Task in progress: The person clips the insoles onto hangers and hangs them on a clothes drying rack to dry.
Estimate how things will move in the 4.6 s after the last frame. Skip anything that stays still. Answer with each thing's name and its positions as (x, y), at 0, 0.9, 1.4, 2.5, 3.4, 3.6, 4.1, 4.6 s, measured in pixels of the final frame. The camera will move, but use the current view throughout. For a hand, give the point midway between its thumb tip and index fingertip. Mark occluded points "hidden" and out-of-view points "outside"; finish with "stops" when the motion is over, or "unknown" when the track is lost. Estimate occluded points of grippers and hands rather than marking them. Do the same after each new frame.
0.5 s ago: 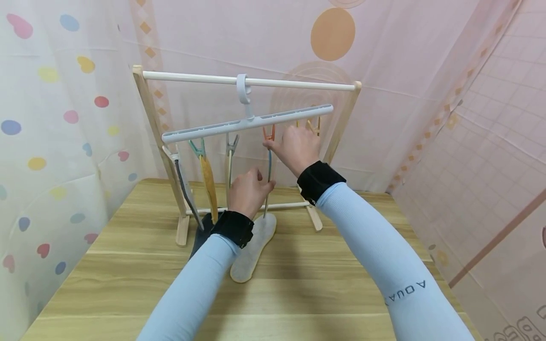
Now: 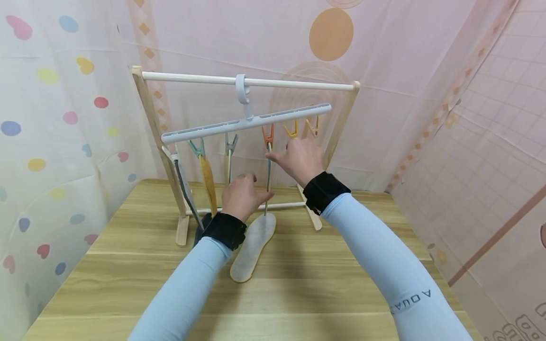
left hand: (252, 188) (248, 204) (246, 211) (246, 229) (243, 233) stops
right hand: (267, 159) (269, 187) (267, 203) (271, 234) (272, 241) stops

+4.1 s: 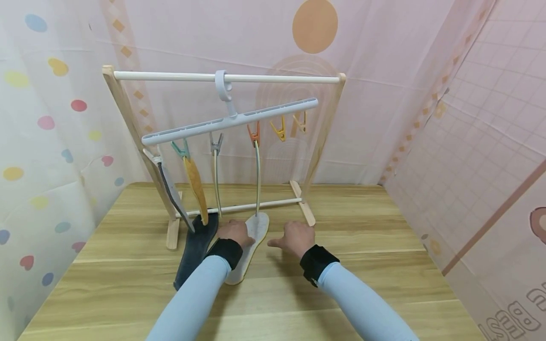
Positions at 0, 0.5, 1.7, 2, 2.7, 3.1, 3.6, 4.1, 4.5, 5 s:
white and yellow insole: (248, 248) (249, 249) (254, 243) (254, 243) (253, 246) (253, 245) (254, 241) (257, 235) (260, 226) (265, 215)
left hand: (235, 236) (236, 237) (238, 234) (239, 235) (238, 235) (241, 232) (244, 229) (247, 221) (250, 212) (254, 205)
right hand: (266, 242) (266, 241) (267, 239) (268, 238) (270, 234) (272, 229) (275, 225) (276, 217) (279, 205) (282, 189)

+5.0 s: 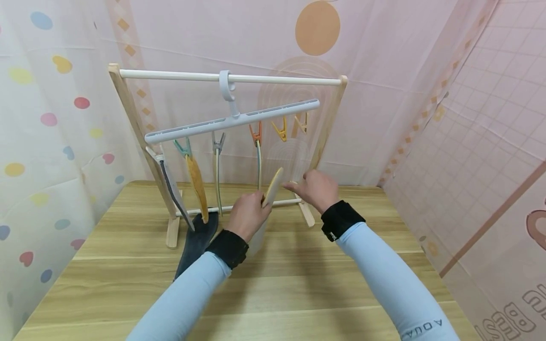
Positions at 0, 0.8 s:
white and yellow insole: (266, 214) (267, 196)
right hand: (282, 189) (281, 162)

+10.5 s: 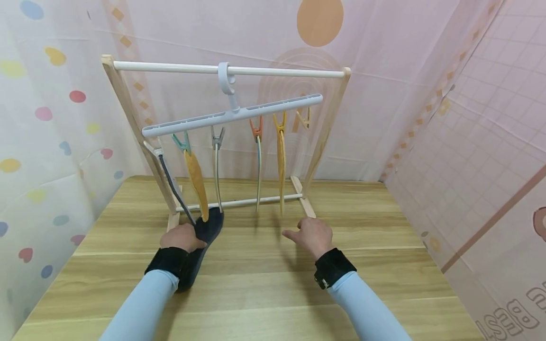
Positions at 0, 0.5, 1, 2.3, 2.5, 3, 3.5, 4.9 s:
dark gray insole: (199, 252) (203, 252) (208, 250) (200, 247) (203, 245) (210, 239) (218, 234) (235, 216)
left hand: (188, 241) (190, 244) (192, 249) (199, 249) (203, 246) (209, 241) (215, 240) (241, 223)
right hand: (278, 231) (278, 231) (278, 231) (279, 233) (281, 232) (284, 227) (288, 222) (296, 208)

